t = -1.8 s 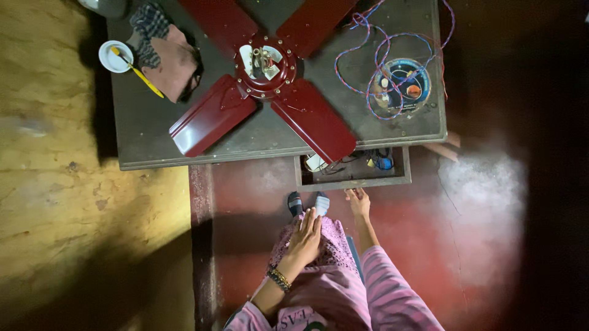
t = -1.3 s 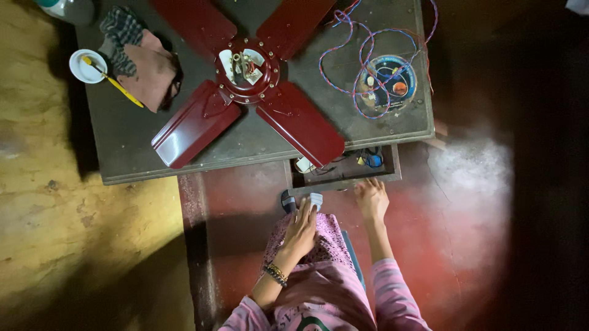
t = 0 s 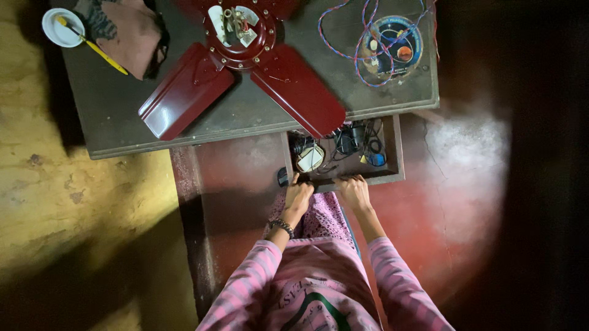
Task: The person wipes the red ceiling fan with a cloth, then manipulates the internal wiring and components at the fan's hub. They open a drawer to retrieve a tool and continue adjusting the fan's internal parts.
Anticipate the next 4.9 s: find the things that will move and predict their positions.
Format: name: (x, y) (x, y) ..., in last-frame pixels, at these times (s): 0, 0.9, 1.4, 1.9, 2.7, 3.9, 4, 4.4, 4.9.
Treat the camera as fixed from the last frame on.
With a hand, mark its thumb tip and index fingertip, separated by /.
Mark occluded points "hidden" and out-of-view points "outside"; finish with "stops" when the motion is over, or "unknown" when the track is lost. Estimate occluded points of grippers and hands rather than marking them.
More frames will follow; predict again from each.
gray wooden drawer: (342, 154) (346, 158) (346, 155) (347, 134) hidden hidden hidden hidden hidden
black-handled scissors: hidden hidden hidden hidden hidden (182, 150) (182, 150) (183, 163) (200, 157)
left hand: (306, 191)/(309, 194) (307, 197)/(311, 196) (306, 177)/(310, 173) (287, 135)/(303, 140) (265, 127)/(280, 128) (185, 156)/(193, 161) (184, 161)/(192, 167) (183, 172)/(190, 178) (185, 207)/(183, 200)
right hand: (341, 188)/(335, 180) (345, 187)/(336, 180) (345, 174)/(338, 162) (359, 130)/(350, 138) (360, 117)/(351, 108) (183, 169)/(177, 156) (184, 172)/(180, 159) (193, 159)/(191, 152) (202, 158)/(198, 141)

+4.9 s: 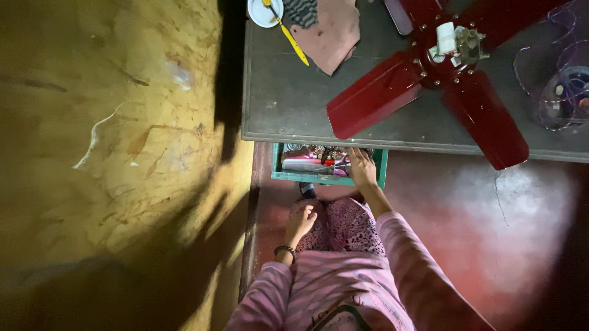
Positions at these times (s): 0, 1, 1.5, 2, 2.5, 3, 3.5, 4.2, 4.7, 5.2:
black-handled scissors: (344, 166) (376, 165) (391, 168) (385, 166) (371, 165) hidden hidden hidden (349, 158) (361, 191)
red comb: (320, 163) (320, 163) (320, 163) (334, 158) (335, 158) (333, 157) (332, 154) (332, 148) (340, 137) (346, 175)
pink packet: (343, 167) (343, 167) (343, 167) (343, 167) (358, 155) (351, 149) (353, 146) (356, 142) (362, 139) (365, 152)
maroon and white flat case: (298, 162) (298, 162) (292, 160) (309, 161) (300, 157) hidden hidden (306, 154) (313, 144) (309, 182)
left hand: (318, 211)/(312, 203) (325, 169)/(327, 164) (317, 162)/(318, 160) (299, 166)/(303, 159) (289, 160)/(287, 155) (318, 162)/(308, 143) (313, 169)/(306, 160) (314, 169)/(307, 174) (304, 165)/(309, 152) (319, 186)/(315, 173)
right hand: (346, 167)/(347, 150) (384, 173)/(386, 167) (399, 174)/(404, 169) (388, 171)/(393, 166) (375, 168)/(378, 164) (348, 162)/(349, 157) (356, 174)/(343, 166) (360, 170)/(340, 156) (372, 160)/(362, 143) (359, 186)/(358, 169)

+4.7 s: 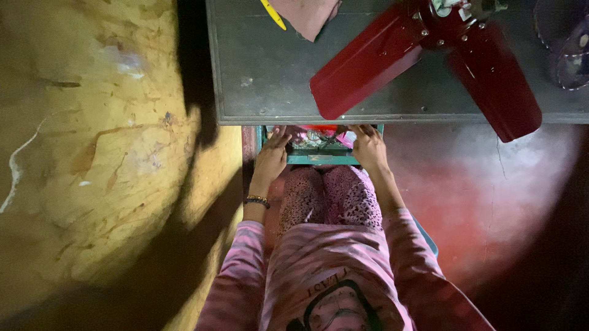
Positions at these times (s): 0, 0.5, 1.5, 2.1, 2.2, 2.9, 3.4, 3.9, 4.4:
green drawer: (319, 145) (319, 150) (320, 162) (319, 159) (320, 159) (318, 166) (315, 161) stops
black-handled scissors: (335, 142) (344, 179) stops
red comb: (321, 129) (327, 182) stops
pink packet: (347, 138) (342, 172) stops
maroon and white flat case: (291, 132) (281, 173) stops
left hand: (284, 149)/(290, 134) (302, 172)/(298, 158) (296, 191)/(303, 182) (312, 162)/(305, 139) (307, 157)/(306, 139) (307, 167)/(308, 157) (351, 149)/(337, 150) (350, 154)/(342, 155) (347, 153)/(353, 144)
right hand: (361, 142)/(350, 123) (346, 173)/(345, 155) (355, 192)/(341, 181) (352, 194)/(340, 179) (353, 193)/(341, 179) (353, 209)/(341, 194) (353, 205)/(341, 192) stops

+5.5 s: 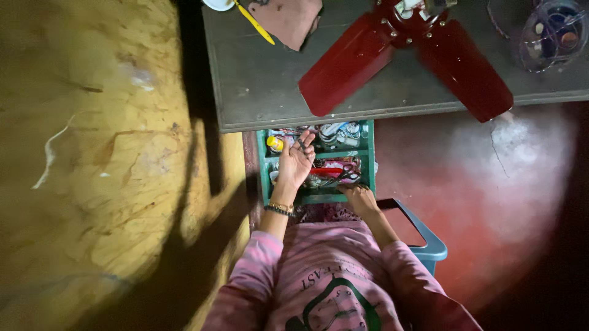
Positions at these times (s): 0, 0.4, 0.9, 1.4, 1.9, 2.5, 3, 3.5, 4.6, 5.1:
green drawer: (317, 162) (317, 162) (317, 162) (317, 162) (312, 152) (315, 147) (309, 134) hidden hidden hidden
small dark screwdriver: (303, 146) (292, 154) (353, 146) (387, 200) hidden hidden hidden hidden (467, 54) outside
left hand: (286, 138)/(306, 134) (277, 145)/(285, 144) (243, 169)/(219, 163) (272, 193)/(283, 196) (291, 191)/(305, 192) (273, 191)/(296, 191) (263, 141)/(291, 141) (266, 115)/(291, 109) (435, 65)/(436, 58) outside
right hand: (344, 202)/(336, 184) (306, 159)/(300, 151) (347, 149)/(344, 149) (376, 195)/(388, 189) (354, 195)/(349, 201) (366, 164)/(347, 177) (368, 119)/(342, 126) (372, 119)/(356, 128) (473, 57)/(470, 46) outside

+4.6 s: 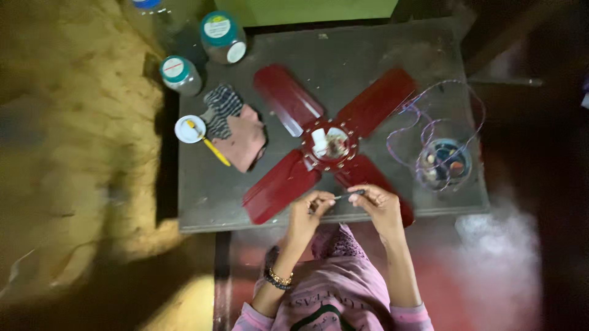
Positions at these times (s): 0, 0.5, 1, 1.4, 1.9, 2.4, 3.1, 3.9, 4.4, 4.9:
red ceiling fan: (329, 144) (329, 144) (326, 144) (325, 144) (323, 143) (322, 148) (331, 150) (352, 148) (353, 139) (358, 148)
small dark screwdriver: (350, 194) (370, 106) (356, 105) (355, 115) (380, 125) (360, 133) hidden hidden hidden hidden
left hand: (330, 202)/(331, 197) (340, 129)/(329, 118) (336, 134)/(336, 124) (336, 137)/(333, 119) (339, 131)/(320, 111) (336, 137)/(318, 113) (335, 139)/(322, 113) (352, 137)/(342, 106) (351, 131)/(342, 99) (351, 146)/(344, 104)
right hand: (354, 196)/(350, 189) (373, 102)/(375, 95) (356, 100)/(355, 97) (358, 115)/(355, 112) (380, 123)/(382, 121) (349, 137)/(353, 132) (345, 141)/(351, 141) (368, 145)/(393, 148) (369, 125)/(376, 110) (372, 145)/(388, 147)

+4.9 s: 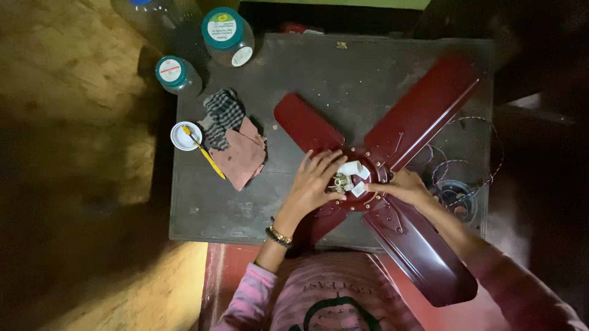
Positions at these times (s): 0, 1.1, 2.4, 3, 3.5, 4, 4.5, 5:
red ceiling fan: (355, 179) (342, 198) (338, 211) (343, 215) (344, 215) (338, 208) (341, 201) (342, 194)
small dark screwdriver: hidden hidden hidden hidden hidden hidden (400, 195) (385, 184)
left hand: (342, 201)/(342, 156) (332, 200)/(316, 197) (333, 224)/(303, 189) (330, 261)/(323, 244) (326, 233)/(312, 212) (325, 232)/(316, 211) (299, 209)/(307, 193) (301, 206)/(305, 187)
right hand: (368, 191)/(386, 190) (364, 200)/(364, 201) (356, 214)/(358, 207) (367, 218)/(368, 217) (366, 216)/(364, 214) (394, 208)/(387, 205) (391, 196)/(389, 185) (383, 187)/(386, 179)

